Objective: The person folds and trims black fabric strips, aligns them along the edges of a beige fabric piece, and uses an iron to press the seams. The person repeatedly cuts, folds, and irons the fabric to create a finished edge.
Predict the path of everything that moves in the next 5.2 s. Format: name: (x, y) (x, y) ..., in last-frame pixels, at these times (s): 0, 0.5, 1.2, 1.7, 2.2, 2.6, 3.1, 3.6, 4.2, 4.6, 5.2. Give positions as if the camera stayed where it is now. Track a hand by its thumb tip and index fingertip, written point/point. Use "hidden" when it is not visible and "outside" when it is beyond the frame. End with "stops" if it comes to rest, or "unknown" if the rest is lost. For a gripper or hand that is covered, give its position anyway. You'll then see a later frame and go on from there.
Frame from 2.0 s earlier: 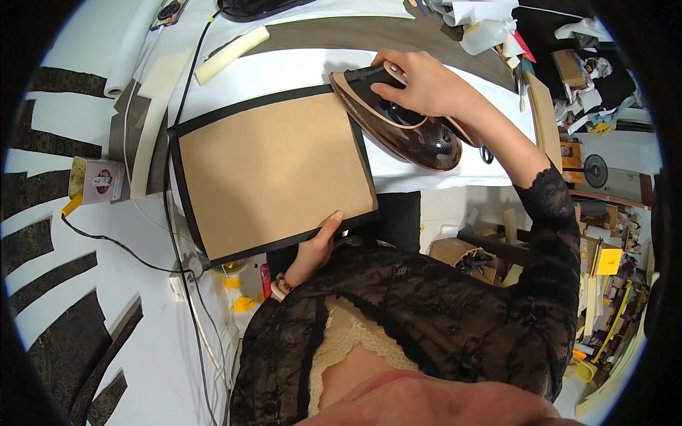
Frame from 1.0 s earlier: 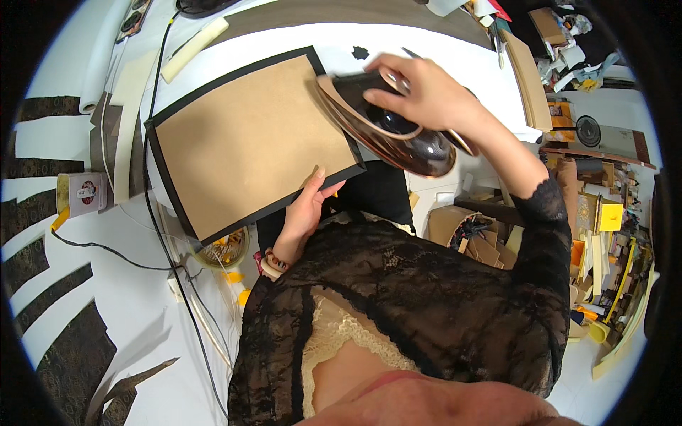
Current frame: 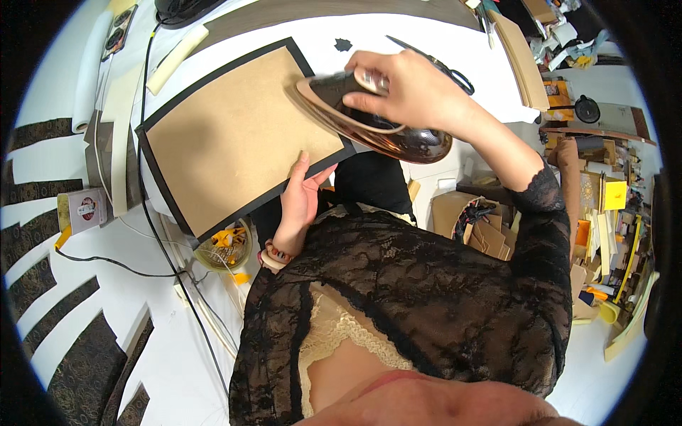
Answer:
brown and black clothes iron: (373, 119) (347, 126) outside outside outside outside outside outside outside hidden hidden
beige panel covered with black fabric: (243, 136) (238, 133) (242, 140) (208, 118) (286, 129) (424, 211) (267, 80) (281, 47) (311, 88) (316, 138) (339, 128)
left hand: (303, 154)/(317, 143) (295, 154)/(313, 143) (250, 191)/(235, 186) (223, 194)/(208, 179) (136, 165)/(115, 98) (318, 320)/(353, 324) (327, 253)/(309, 204) (337, 136)/(313, 76) (340, 154)/(354, 109) (335, 189)/(356, 149) (348, 204)/(349, 151)
right hand: (352, 100)/(354, 77) (329, 112)/(335, 79) outside (197, 22)/(180, 13) (364, 36)/(335, 22) (482, 94)/(380, 128) (382, 78)/(355, 60) (466, 126)/(423, 173) (434, 179)/(432, 198) (432, 206)/(442, 219) (432, 227)/(418, 229)

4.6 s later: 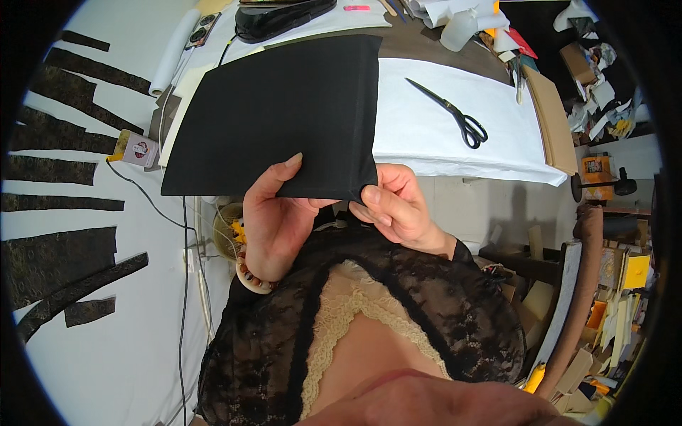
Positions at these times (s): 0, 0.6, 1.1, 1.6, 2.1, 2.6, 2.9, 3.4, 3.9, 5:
beige panel covered with black fabric: (280, 119) (292, 114) (278, 103) (289, 106) (310, 129) (304, 127) (306, 122) (294, 118) (301, 111) (301, 105)
left hand: (288, 157)/(314, 137) (291, 166)/(304, 134) (317, 161)/(319, 137) (316, 157)/(339, 151) (327, 159)/(341, 186) (325, 161)/(341, 182) (325, 162)/(337, 180) (330, 169)/(334, 182) (329, 168)/(340, 169) (306, 168)/(338, 168)
right hand: (366, 190)/(382, 210) (364, 208)/(354, 209) (344, 185)/(334, 178) (358, 186)/(348, 195) (367, 192)/(362, 206) (364, 195)/(359, 212) (366, 201)/(352, 213) (351, 188)/(344, 189) (349, 190)/(342, 164) (350, 186)/(343, 183)

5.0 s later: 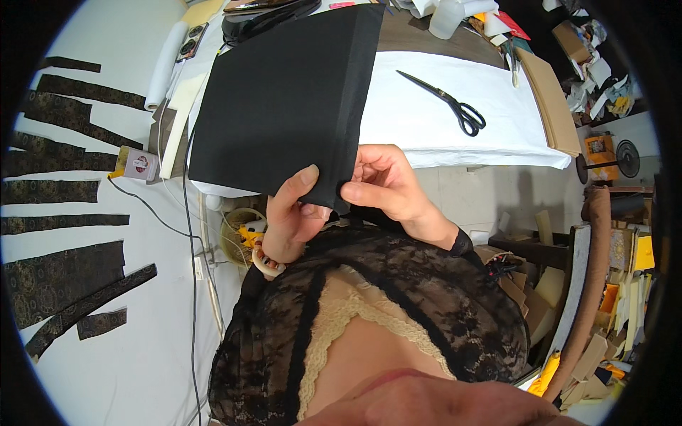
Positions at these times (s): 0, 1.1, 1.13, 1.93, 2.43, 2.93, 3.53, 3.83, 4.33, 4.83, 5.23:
beige panel covered with black fabric: (285, 109) (296, 109) (294, 108) (291, 98) (303, 99) (290, 94) (316, 95) (322, 119) (308, 136) (297, 157) (290, 164)
left hand: (296, 170)/(328, 167) (311, 175)/(332, 171) (314, 178)/(333, 173) (315, 203)/(343, 192) (328, 215)/(339, 219) (326, 215)/(332, 213) (319, 56)/(322, 30) (360, 47)/(348, 67) (368, 89)/(356, 101) (372, 111)/(346, 124) (379, 190)/(326, 155)
right hand: (341, 185)/(334, 182) (335, 161)/(337, 100) (338, 161)/(338, 101) (368, 127)/(352, 113) (402, 69)/(377, 70) (407, 54)/(386, 55) (378, 91)/(370, 91) (366, 118)/(371, 117) (399, 143)/(405, 126) (399, 166)/(419, 170) (394, 181)/(405, 184)

